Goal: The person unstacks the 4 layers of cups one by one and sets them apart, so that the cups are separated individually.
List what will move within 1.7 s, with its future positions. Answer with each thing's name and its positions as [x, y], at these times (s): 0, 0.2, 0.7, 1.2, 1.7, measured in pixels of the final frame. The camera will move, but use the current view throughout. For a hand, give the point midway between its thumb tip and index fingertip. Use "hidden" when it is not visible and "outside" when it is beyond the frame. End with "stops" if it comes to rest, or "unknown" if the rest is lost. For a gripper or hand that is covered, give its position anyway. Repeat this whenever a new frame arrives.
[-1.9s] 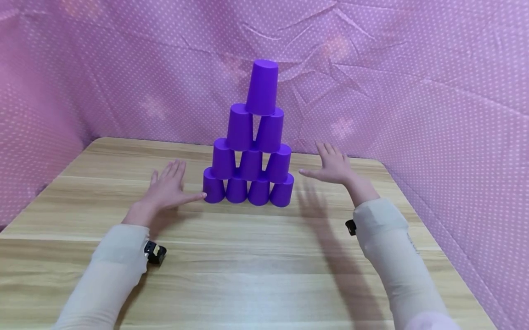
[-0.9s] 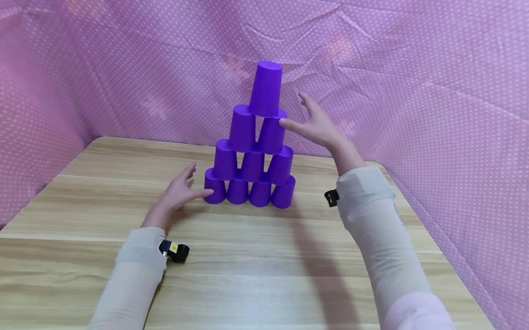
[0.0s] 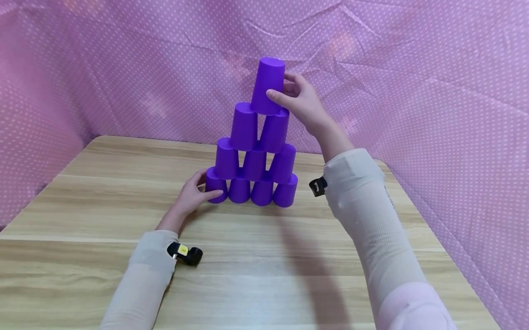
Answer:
purple plastic cup: [269, 86] [268, 86] [268, 85] [267, 84] [289, 78]
right hand: [270, 84] [268, 83] [265, 82] [265, 79] [288, 74]

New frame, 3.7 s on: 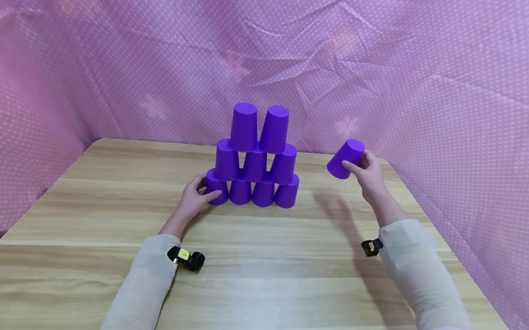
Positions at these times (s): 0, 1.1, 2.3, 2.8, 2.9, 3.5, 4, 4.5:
purple plastic cup: [345, 159] [350, 166] [347, 172] [346, 172] [347, 172] [342, 172] stops
right hand: [343, 156] [352, 164] [348, 170] [346, 171] [346, 171] [353, 162] [360, 147] [355, 137]

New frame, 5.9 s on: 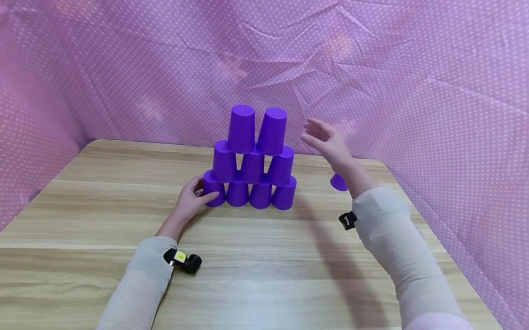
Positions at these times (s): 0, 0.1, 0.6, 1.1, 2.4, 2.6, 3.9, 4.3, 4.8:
purple plastic cup: [271, 131] [271, 131] [271, 131] [272, 131] [294, 136] [300, 141] [343, 189] [363, 192] [378, 191]
right hand: [301, 128] [297, 128] [282, 124] [271, 122] [294, 124] [300, 130] [343, 178] [363, 183] [379, 180]

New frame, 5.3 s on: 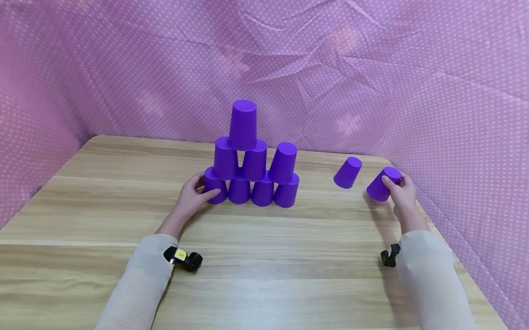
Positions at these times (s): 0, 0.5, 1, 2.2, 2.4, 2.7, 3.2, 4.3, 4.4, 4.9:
right hand: [387, 173] [381, 168] [380, 168] [381, 169] [384, 170] [386, 173] [388, 181] [376, 189] [373, 189] [353, 180]

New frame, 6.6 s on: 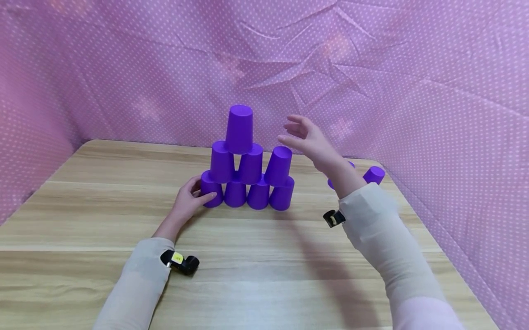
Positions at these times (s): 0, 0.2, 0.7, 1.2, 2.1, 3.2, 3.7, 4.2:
purple plastic cup: [239, 129] [239, 129] [239, 129] [240, 130] [240, 130] [267, 135] [281, 159] [303, 178]
right hand: [280, 128] [270, 124] [253, 119] [241, 116] [238, 118] [269, 125] [283, 149] [305, 169]

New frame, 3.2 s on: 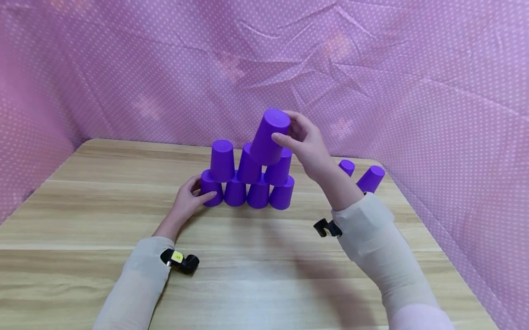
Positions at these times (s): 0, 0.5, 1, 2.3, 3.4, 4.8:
purple plastic cup: [269, 137] [284, 161] [306, 180] [317, 168] [311, 165] [309, 168]
right hand: [273, 126] [287, 151] [310, 171] [317, 158] [312, 157] [309, 161]

